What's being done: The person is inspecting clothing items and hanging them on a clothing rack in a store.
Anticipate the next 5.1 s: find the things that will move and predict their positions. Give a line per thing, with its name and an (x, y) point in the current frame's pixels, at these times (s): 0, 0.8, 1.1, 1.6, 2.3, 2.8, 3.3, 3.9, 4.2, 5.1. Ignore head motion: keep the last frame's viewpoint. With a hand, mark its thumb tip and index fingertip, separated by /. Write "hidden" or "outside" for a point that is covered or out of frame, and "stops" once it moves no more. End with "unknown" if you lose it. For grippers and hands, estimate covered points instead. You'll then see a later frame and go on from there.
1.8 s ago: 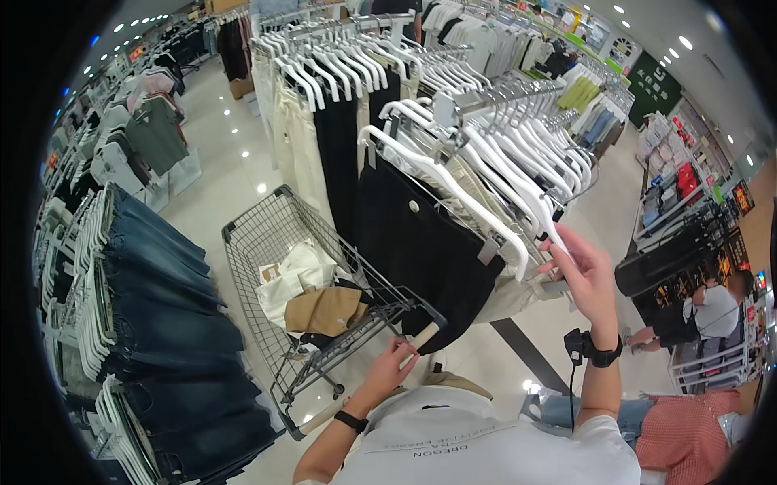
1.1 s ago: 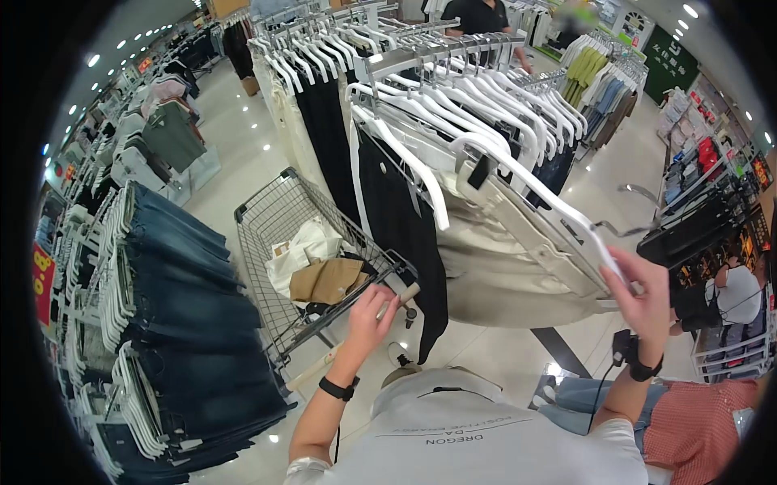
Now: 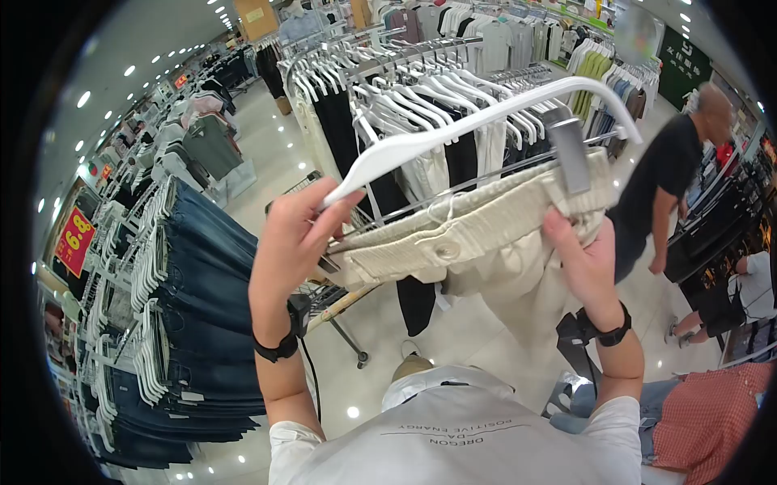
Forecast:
beige trousers: (498, 255) (469, 316) (485, 311) (514, 299) (507, 301) (480, 283) (422, 272) (367, 264) (353, 268) (356, 251)
white clip hanger: (467, 125) (484, 234) (469, 234) (458, 222) (462, 228) (457, 235) (444, 234) (297, 222) (302, 254) (323, 273)
left hand: (352, 197)/(353, 201) (466, 281)/(465, 208) (500, 277)/(504, 233) (515, 250)/(503, 220) (503, 241)/(505, 216) (387, 285)/(383, 267) (373, 285)/(383, 309) (277, 266)/(291, 285) (292, 262)/(295, 279) (322, 260)/(324, 253)
right hand: (545, 221)/(537, 208) (491, 283)/(478, 266) (504, 281)/(489, 258) (530, 267)/(519, 253) (520, 272)/(508, 252) (497, 262)/(489, 240) (447, 258)/(433, 236) (401, 264)/(385, 247) (386, 265)/(375, 257) (382, 249)/(379, 240)

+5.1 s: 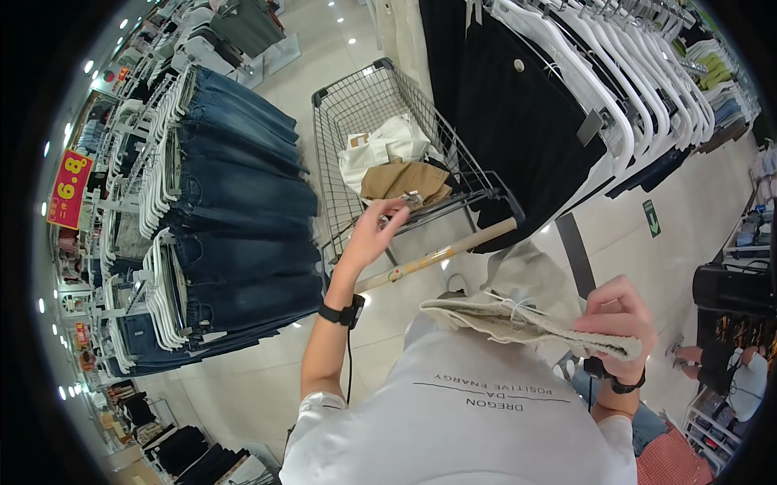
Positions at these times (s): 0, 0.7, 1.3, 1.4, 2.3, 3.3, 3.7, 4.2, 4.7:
beige trousers: (528, 313) (521, 343) (506, 299) (503, 294) (520, 282) (480, 288) (504, 287) (598, 299) (631, 285)
left hand: (416, 224)/(415, 206) (438, 344)/(456, 329) (328, 303)/(404, 256) (326, 303)/(404, 251) (341, 282)/(402, 256) (364, 259)/(397, 261) (399, 240)/(428, 238) (494, 324)/(495, 280) (558, 259)/(542, 222)
right hand: (576, 341)/(572, 317) (614, 358)/(593, 317) (627, 285)/(618, 273) (617, 284)/(611, 273) (628, 259)/(617, 257) (576, 292)/(548, 288) (588, 308)/(564, 300) (664, 272)/(650, 256) (690, 244)/(678, 231)

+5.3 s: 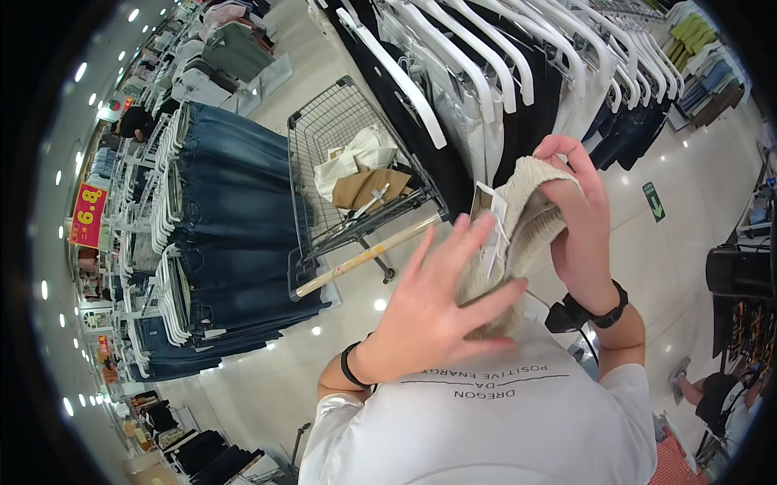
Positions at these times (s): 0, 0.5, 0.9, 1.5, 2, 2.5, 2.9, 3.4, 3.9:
beige trousers: (516, 236) (511, 240) (523, 236) (481, 234) (386, 275) (340, 318) (286, 308) (274, 314) (302, 281)
left hand: (503, 334)/(517, 289) (441, 257)/(468, 232) (495, 283)/(499, 238) (451, 261)/(441, 254) (389, 297)/(375, 272) (305, 327)/(294, 324) (225, 322)/(233, 331) (209, 311)/(225, 327) (201, 293)/(220, 301)
right hand: (542, 177)/(540, 153) (559, 175)/(560, 153) (551, 189)/(554, 165) (526, 226)/(525, 196) (415, 294)/(421, 275) (378, 331)/(376, 305) (362, 328)/(365, 316) (365, 337)/(373, 319) (458, 297)/(475, 295)

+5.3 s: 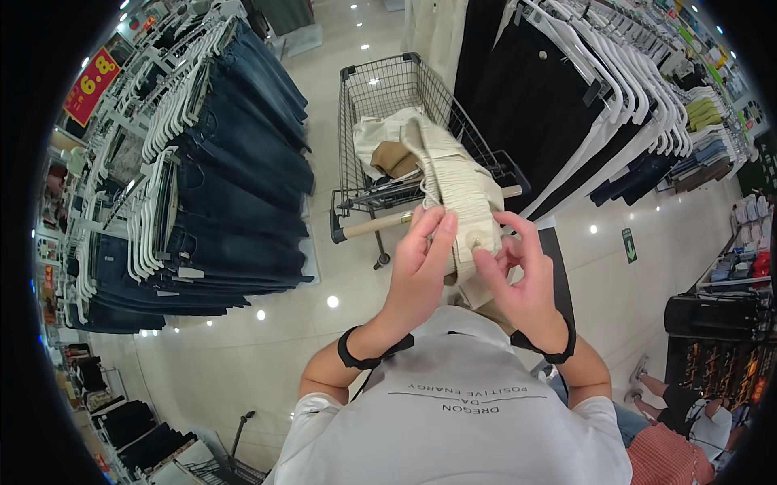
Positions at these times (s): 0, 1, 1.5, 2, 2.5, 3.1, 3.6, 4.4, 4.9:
beige trousers: (461, 206) (473, 211) (459, 206) (452, 208) (471, 206) (520, 182) (571, 170) (614, 175) (625, 197)
left hand: (450, 220)/(465, 219) (466, 230)/(480, 189) (448, 235)/(461, 194) (440, 242)/(453, 201) (450, 229)/(471, 200) (500, 203)/(517, 180) (556, 187)/(565, 170) (621, 217)/(634, 182) (623, 259)/(634, 210)
right hand: (471, 263)/(500, 225) (477, 243)/(498, 221) (465, 248)/(475, 225) (460, 252)/(464, 228) (458, 246)/(479, 227) (504, 231)/(525, 225) (554, 213)/(574, 212) (608, 211)/(604, 188) (640, 229)/(627, 200)

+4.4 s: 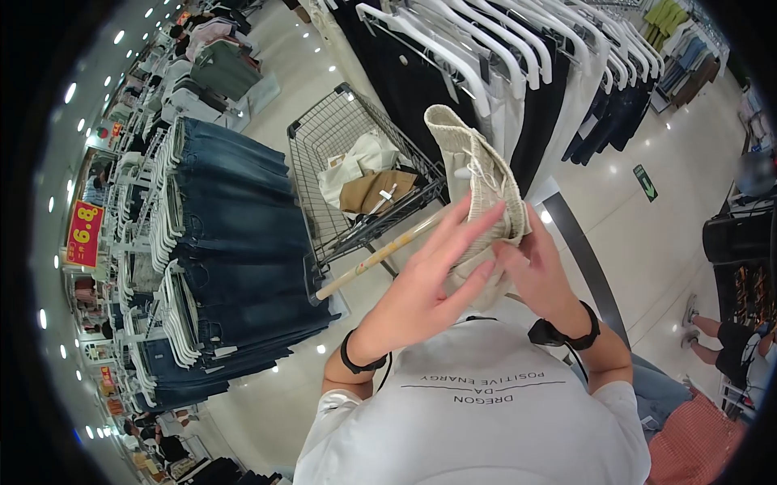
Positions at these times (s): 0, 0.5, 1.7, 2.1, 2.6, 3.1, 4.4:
beige trousers: (486, 200) (531, 208) (485, 208) (417, 215) (408, 240) (416, 238) (509, 199)
left hand: (487, 267)/(502, 209) (519, 306)/(528, 236) (447, 165)/(451, 165) (232, 193)/(275, 151) (207, 250)/(182, 210) (246, 238)/(253, 199) (497, 199)/(508, 183)
right hand: (495, 246)/(495, 208) (575, 233)/(559, 192) (543, 229)/(534, 208) (549, 241)/(545, 236) (567, 270)/(564, 267) (567, 263)/(578, 256) (529, 274)/(526, 245)

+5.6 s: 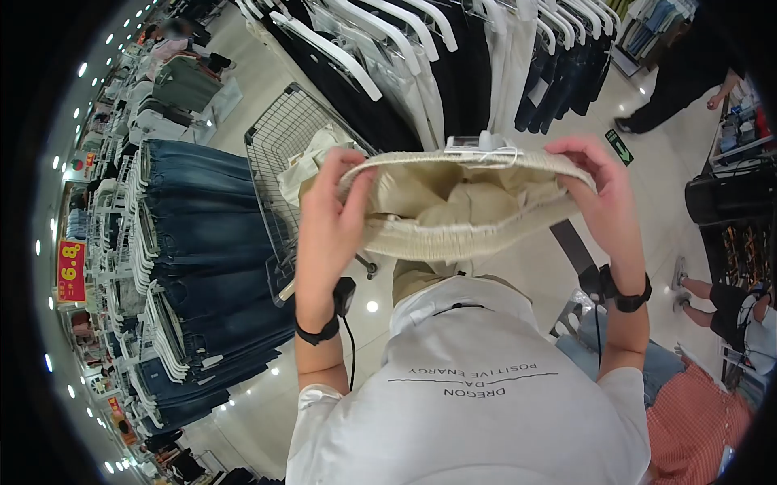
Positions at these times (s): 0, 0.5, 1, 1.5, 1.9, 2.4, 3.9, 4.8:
beige trousers: (461, 204) (450, 189) (450, 166) (455, 223) (433, 242) (352, 210) (287, 224) (298, 225)
white clip hanger: (320, 210) (320, 210) (320, 210) (320, 210) (320, 210) hidden (341, 210) (329, 192)
left hand: (370, 180)/(362, 172) (345, 182)/(349, 159) (306, 172)/(296, 124) (358, 239)/(377, 231) (348, 308)/(369, 255) (261, 197)/(276, 190) (317, 234)/(318, 236) (308, 215)/(307, 222)
right hand: (565, 177)/(553, 154) (577, 163)/(562, 148) (628, 118)/(602, 97) (588, 186)/(579, 188) (554, 164)/(550, 171) (446, 163)/(441, 184) (288, 220)/(312, 238) (318, 227)/(323, 233)

